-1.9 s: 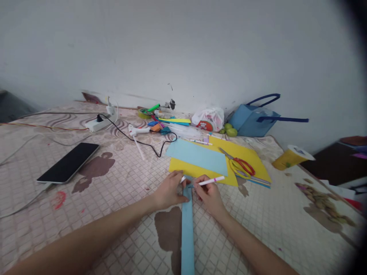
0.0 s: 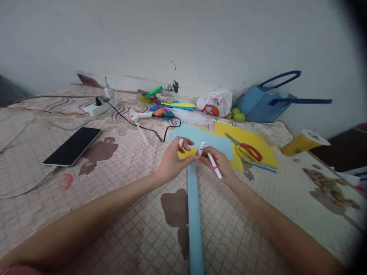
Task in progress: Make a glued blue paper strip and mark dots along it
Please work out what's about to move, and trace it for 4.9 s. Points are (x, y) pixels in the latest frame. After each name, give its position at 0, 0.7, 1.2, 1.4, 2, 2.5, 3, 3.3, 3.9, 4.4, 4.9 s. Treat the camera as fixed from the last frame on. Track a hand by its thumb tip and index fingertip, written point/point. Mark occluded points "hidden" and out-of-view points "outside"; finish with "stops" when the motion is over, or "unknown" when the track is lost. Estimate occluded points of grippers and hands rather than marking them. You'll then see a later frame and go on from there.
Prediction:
white marker with pink band: (214, 164) (215, 155) (208, 129) (213, 126) (217, 168) (212, 168) stops
small white marker cap: (181, 143) (189, 160) (188, 163) stops
white marker with dark band: (202, 147) (200, 143) (198, 125) stops
left hand: (198, 158)/(187, 152) (193, 177)/(192, 166) (193, 189)/(191, 171) (193, 188)/(192, 170) (194, 187)/(189, 172) stops
right hand: (199, 158)/(199, 158) (209, 150)/(208, 149) (206, 125)/(204, 125) (210, 121)/(207, 120) (200, 170)/(202, 173) (197, 173)/(199, 174) stops

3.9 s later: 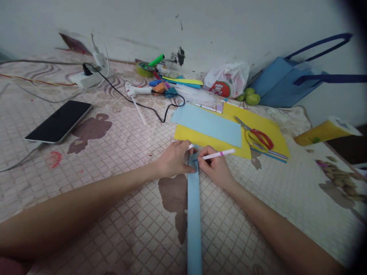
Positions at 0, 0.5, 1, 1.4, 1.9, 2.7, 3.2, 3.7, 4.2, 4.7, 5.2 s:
white marker with pink band: (217, 154) (216, 154) (217, 154) (216, 155) (216, 155) (219, 153) (233, 155) (226, 172) (221, 175) stops
small white marker cap: (190, 147) (190, 147) (190, 147) (190, 147) (191, 146) (190, 147) (184, 141) (188, 162) stops
left hand: (195, 171)/(191, 156) (195, 171)/(191, 156) (195, 172)/(191, 156) (195, 172)/(191, 155) (194, 171)/(191, 156) (195, 172)/(191, 156) (194, 164)/(187, 151) (196, 193)/(193, 172) stops
right hand: (199, 159)/(201, 161) (198, 158)/(200, 161) (199, 159)/(202, 161) (199, 159)/(201, 161) (200, 159)/(201, 161) (201, 156)/(203, 159) (214, 154)/(215, 158) (204, 176)/(206, 177) (200, 178)/(202, 181) stops

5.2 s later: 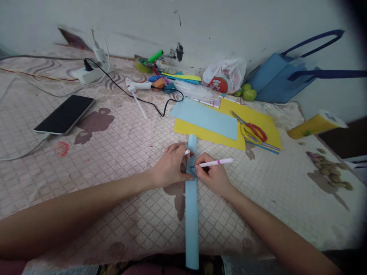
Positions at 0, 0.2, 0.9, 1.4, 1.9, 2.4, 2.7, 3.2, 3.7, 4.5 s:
white marker with pink band: (214, 163) (214, 162) (214, 162) (214, 162) (214, 161) (215, 161) (239, 153) (240, 177) (222, 178) (218, 183)
small white marker cap: (187, 152) (187, 152) (187, 152) (187, 152) (187, 152) (187, 152) (186, 152) (182, 171) (186, 170) (186, 170)
left hand: (193, 180)/(188, 161) (193, 180)/(188, 161) (192, 179)/(189, 161) (193, 179)/(190, 160) (192, 179)/(191, 160) (192, 179)/(191, 160) (192, 178)/(191, 159) (190, 198)/(192, 170) (192, 200)/(197, 172) (192, 200)/(195, 174)
right hand: (197, 167)/(197, 169) (197, 166)/(197, 168) (197, 167)/(198, 169) (197, 167)/(198, 169) (197, 166)/(198, 168) (198, 166)/(199, 168) (221, 150)/(222, 154) (217, 174)/(218, 178) (201, 180)/(202, 183) (198, 185)/(198, 188)

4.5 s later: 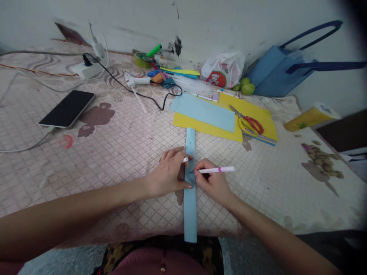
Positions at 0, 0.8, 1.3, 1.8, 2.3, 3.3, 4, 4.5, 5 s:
long light blue paper strip: (190, 175) (190, 175) (190, 175) (190, 175) (188, 175) (186, 151) stops
white marker with pink band: (214, 170) (215, 169) (222, 164) (233, 159) (213, 144) (216, 157) (211, 157) stops
small white marker cap: (185, 160) (185, 160) (185, 159) (172, 143) (171, 141) (180, 150) stops
left hand: (190, 187)/(193, 163) (190, 187)/(193, 162) (190, 187)/(195, 161) (183, 162)/(178, 152) (187, 159)/(177, 150) (189, 176)/(188, 156) stops
right hand: (196, 173)/(196, 176) (197, 172)/(197, 174) (202, 167)/(203, 170) (214, 155)/(213, 155) (198, 144)/(196, 143) (196, 161)/(197, 162) (193, 161)/(195, 163) stops

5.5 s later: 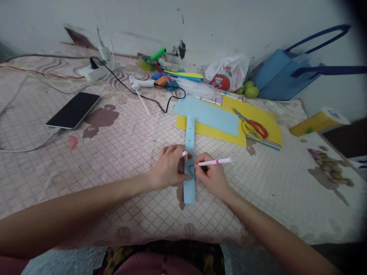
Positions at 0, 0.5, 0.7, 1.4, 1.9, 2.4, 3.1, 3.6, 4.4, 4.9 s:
white marker with pink band: (212, 162) (216, 161) (218, 164) (217, 177) (215, 177) (215, 176) (214, 176) (214, 176) (231, 156) (229, 157)
small white marker cap: (185, 154) (185, 154) (184, 155) (185, 156) (185, 157) (185, 156) (185, 156) (185, 157) (168, 140) (170, 142)
left hand: (189, 179)/(187, 162) (190, 178)/(188, 162) (190, 180)/(191, 161) (188, 189)/(193, 159) (188, 189)/(192, 159) (188, 189)/(193, 159) (188, 189)/(193, 159) (189, 189)/(194, 159) (180, 156)/(176, 150) (179, 157)/(175, 152)
right hand: (196, 166)/(196, 168) (198, 164)/(199, 166) (199, 168)/(200, 170) (197, 179)/(198, 182) (196, 179)/(197, 182) (195, 179)/(197, 182) (195, 180)/(197, 183) (196, 180)/(197, 182) (218, 157)/(220, 160) (217, 156)/(218, 162)

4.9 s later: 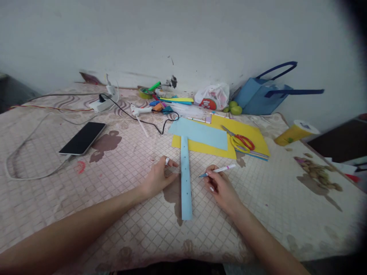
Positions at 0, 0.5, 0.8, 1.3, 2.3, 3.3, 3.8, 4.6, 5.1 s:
white marker with pink band: (218, 170) (214, 176) (216, 190) (212, 199) (209, 202) (217, 189) (221, 184) (212, 147) (208, 153)
small white marker cap: (167, 160) (177, 173) (184, 182) (184, 182) (185, 182) (184, 182) (171, 167) (171, 159) (180, 159)
left hand: (176, 173)/(171, 168) (187, 199)/(182, 183) (187, 216)/(190, 189) (186, 219)/(187, 191) (187, 218)/(192, 186) (186, 219)/(190, 188) (181, 182)/(175, 176) (174, 160)/(178, 158) (184, 162)/(187, 160)
right hand: (208, 170)/(210, 175) (199, 180)/(202, 184) (198, 195)/(200, 198) (194, 204)/(196, 207) (192, 207)/(194, 210) (200, 194)/(202, 196) (206, 183)/(209, 189) (202, 146)/(199, 147) (199, 153)/(200, 156)

